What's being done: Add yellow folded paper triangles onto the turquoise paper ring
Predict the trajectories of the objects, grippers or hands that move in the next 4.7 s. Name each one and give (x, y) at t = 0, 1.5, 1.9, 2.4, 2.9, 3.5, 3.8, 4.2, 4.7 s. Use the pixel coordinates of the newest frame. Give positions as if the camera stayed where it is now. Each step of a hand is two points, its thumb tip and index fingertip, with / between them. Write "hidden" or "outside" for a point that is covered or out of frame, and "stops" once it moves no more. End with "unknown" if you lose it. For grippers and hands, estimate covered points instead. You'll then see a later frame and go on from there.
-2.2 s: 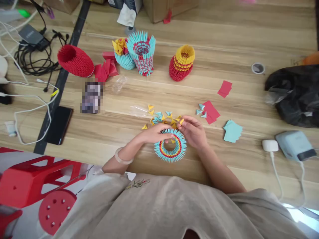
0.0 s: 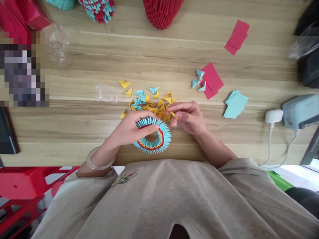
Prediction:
turquoise paper ring: (152, 135) (150, 134) (149, 135) (149, 136) (149, 134) (150, 134) (153, 133) (152, 135) (156, 130)
yellow folded paper triangle: (174, 116) (163, 121) (163, 121) (163, 121) (161, 122) (162, 120) (161, 120) (160, 120) (157, 116)
left hand: (160, 127)/(158, 124) (160, 128)/(156, 128) (158, 128)/(153, 131) (158, 128)/(153, 130) (158, 128)/(155, 131) (159, 128)/(156, 125) (162, 129)/(157, 123) (162, 131)/(158, 123) (163, 126)/(162, 114)
right hand: (175, 116)/(170, 110) (164, 123)/(164, 117) (163, 123)/(164, 118) (163, 124)/(163, 117) (162, 123)/(163, 118) (161, 124)/(162, 117) (161, 123)/(163, 118) (158, 127)/(163, 121) (189, 93)/(184, 96)

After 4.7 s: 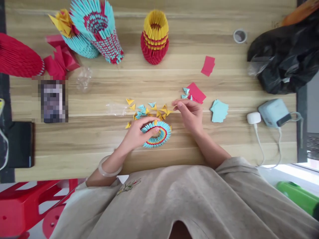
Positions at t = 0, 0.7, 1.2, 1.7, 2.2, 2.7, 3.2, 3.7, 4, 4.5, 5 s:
yellow folded paper triangle: (156, 123) (156, 125) (157, 126) (157, 127) (156, 128) (155, 127) (155, 128) stops
yellow folded paper triangle: (168, 112) (166, 113) (164, 121) (163, 120) (166, 122) (162, 122) (162, 125) stops
left hand: (161, 130)/(160, 122) (163, 131)/(161, 124) (163, 133)/(160, 125) (162, 132)/(160, 128) (163, 134)/(161, 129) (163, 132)/(159, 129) (162, 133)/(155, 130) (161, 133)/(155, 132) (161, 133)/(155, 132) (161, 133)/(154, 132) (162, 134)/(155, 130)
right hand: (178, 104)/(175, 106) (167, 114)/(167, 111) (165, 122)/(164, 119) (165, 123)/(164, 119) (165, 125)/(164, 120) (164, 125)/(164, 121) (164, 127)/(163, 123) (161, 128)/(161, 124) (160, 129)/(160, 123) (160, 129)/(160, 123) (161, 132)/(163, 125)

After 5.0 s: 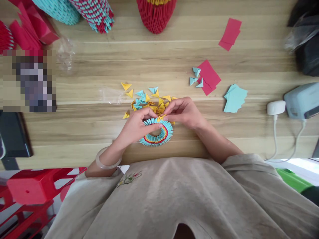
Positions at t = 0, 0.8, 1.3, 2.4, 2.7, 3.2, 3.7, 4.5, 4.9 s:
yellow folded paper triangle: (174, 99) (174, 99) (174, 99) (166, 114) (166, 112) (169, 114) (166, 115) (163, 116) (161, 118)
left hand: (163, 126)/(156, 121) (165, 125)/(164, 114) (165, 121)/(163, 118) (165, 125)/(160, 119) (167, 125)/(158, 119) (167, 126)/(159, 120) (164, 125)/(159, 120) (163, 124)/(157, 122) (162, 125)/(157, 123)
right hand: (163, 124)/(165, 116) (180, 93)/(175, 99) (172, 102)/(169, 98) (168, 113)/(165, 112) (170, 117)/(169, 112) (168, 118)/(168, 113) (167, 118)/(167, 113) (164, 118)/(163, 112) (163, 120)/(162, 113)

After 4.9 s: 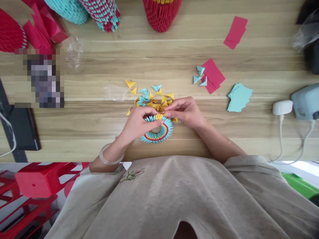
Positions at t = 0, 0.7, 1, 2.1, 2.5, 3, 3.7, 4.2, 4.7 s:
turquoise paper ring: (157, 129) (158, 128) (159, 128) (162, 127) (163, 129) (162, 127) stops
yellow folded paper triangle: (171, 96) (171, 96) (171, 96) (171, 96) (171, 95) (171, 113) (173, 108) (172, 110) (169, 113)
left hand: (164, 122)/(159, 121) (165, 121)/(160, 118) (166, 124)/(160, 117) (170, 121)/(166, 114) (170, 121)/(166, 115) (167, 119)/(168, 114) (167, 120)/(167, 114) (167, 120)/(163, 114) (166, 118)/(162, 114)
right hand: (166, 117)/(166, 110) (165, 117)/(165, 111) (166, 117)/(166, 110) (180, 91)/(176, 87) (173, 98)/(173, 100) (170, 118)/(171, 118) (173, 117)/(173, 111) (173, 114)/(174, 110) (171, 116)/(172, 112)

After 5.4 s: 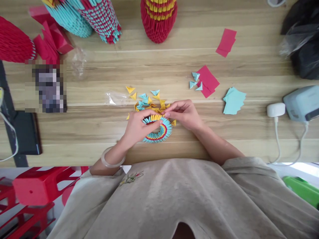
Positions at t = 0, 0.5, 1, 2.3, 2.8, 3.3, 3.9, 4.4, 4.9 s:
yellow folded paper triangle: (174, 123) (174, 123) (174, 123) (174, 123) (174, 117) (174, 106) (169, 109) (166, 112) (166, 113)
left hand: (163, 122)/(160, 120) (164, 121)/(159, 119) (167, 126)/(161, 117) (157, 110)/(158, 106) (149, 99)/(161, 111) (158, 105)/(162, 115) (163, 121)/(162, 114) (165, 121)/(159, 115) (163, 120)/(158, 116)
right hand: (164, 116)/(165, 113) (163, 120)/(163, 113) (164, 122)/(166, 114) (176, 121)/(176, 116) (179, 122)/(178, 126) (174, 112)/(173, 103) (170, 111)/(172, 106) (168, 115)/(167, 111) (169, 116)/(167, 112)

